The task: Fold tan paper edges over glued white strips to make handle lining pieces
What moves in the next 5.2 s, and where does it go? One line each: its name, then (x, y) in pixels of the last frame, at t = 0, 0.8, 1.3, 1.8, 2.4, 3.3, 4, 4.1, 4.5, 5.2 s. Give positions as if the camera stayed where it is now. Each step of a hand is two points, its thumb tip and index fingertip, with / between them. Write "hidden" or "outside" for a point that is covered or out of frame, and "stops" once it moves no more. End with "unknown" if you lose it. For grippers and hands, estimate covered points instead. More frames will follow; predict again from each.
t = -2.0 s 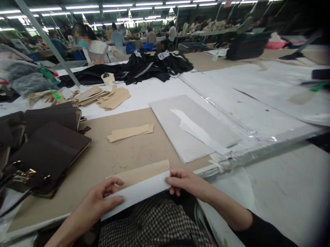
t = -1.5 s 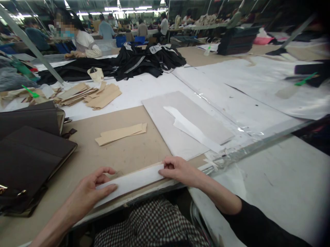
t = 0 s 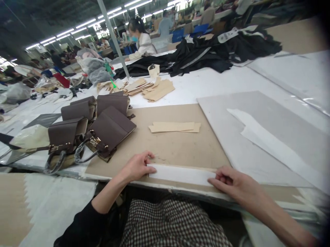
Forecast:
tan paper strip: (182, 166) (182, 166) (182, 166) (182, 166) (182, 166) (182, 166) (178, 170) (175, 170) (208, 176) (176, 169)
white lining strip: (181, 175) (178, 175) (179, 175) (179, 174) (172, 176) stops
left hand: (155, 171)/(155, 160) (152, 169)/(156, 160) (158, 182)/(168, 177) (155, 184)/(167, 177) (168, 183)/(176, 181) (206, 189)/(218, 187) (208, 189)/(220, 188) (210, 190)/(222, 189) unknown
right hand: (210, 179)/(219, 184) (216, 179)/(205, 174) (231, 186)/(206, 179) (162, 199)/(168, 172) (231, 202)/(225, 188) (225, 200)/(219, 180) (222, 198)/(220, 179) (218, 198)/(218, 179) (210, 190)/(216, 181) (231, 200)/(219, 182)

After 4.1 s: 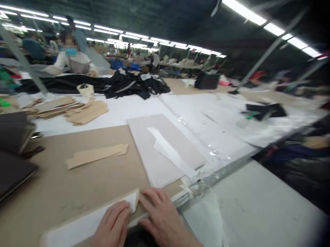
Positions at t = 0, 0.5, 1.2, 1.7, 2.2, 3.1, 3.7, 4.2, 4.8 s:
tan paper strip: (92, 213) (135, 196) (96, 208) (94, 209) (92, 209) (92, 208) stops
right hand: (137, 219)/(136, 198) (135, 212)/(138, 198) (147, 214)/(137, 201) (143, 212)/(134, 200) (133, 214)/(127, 199) (146, 202)/(134, 205) (144, 202)/(131, 199) (147, 193)/(136, 190) (144, 192)/(134, 190)

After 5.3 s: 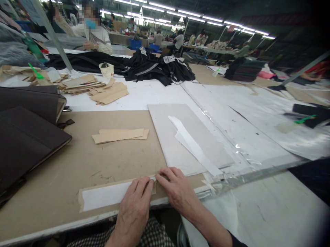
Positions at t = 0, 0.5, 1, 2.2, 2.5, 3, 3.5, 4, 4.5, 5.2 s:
tan paper strip: (117, 184) (118, 184) (118, 184) (122, 184) (123, 183) stops
left hand: (147, 192)/(154, 180) (147, 192)/(154, 181) (147, 193)/(155, 182) (92, 190)/(90, 188) (90, 198)/(87, 188) (81, 194)/(84, 180) (74, 206)/(77, 182) (73, 216)/(81, 209) (69, 219)/(84, 205) (66, 224)/(84, 212)
right hand: (163, 183)/(155, 178) (170, 183)/(158, 181) (166, 184)/(155, 181) (121, 216)/(104, 214) (111, 211)/(96, 211) (101, 211)/(84, 210) (102, 211)/(84, 210) (99, 215)/(84, 219) (98, 216)/(82, 217) (101, 211)/(85, 211)

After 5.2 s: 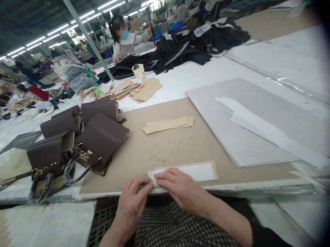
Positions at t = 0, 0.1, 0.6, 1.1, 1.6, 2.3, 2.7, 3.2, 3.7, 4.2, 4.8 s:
left hand: (144, 191)/(154, 186) (145, 192)/(155, 186) (142, 187)/(152, 178) (143, 185)/(152, 177) (146, 181)/(148, 176) (147, 176)/(148, 172) (148, 179)/(151, 172) (145, 178)/(147, 175) (147, 180)/(153, 174) (147, 175)/(149, 173) (144, 180)/(146, 178)
right hand: (168, 187)/(156, 185) (168, 187)/(155, 185) (168, 190)/(152, 183) (167, 190)/(152, 183) (166, 187)/(153, 179) stops

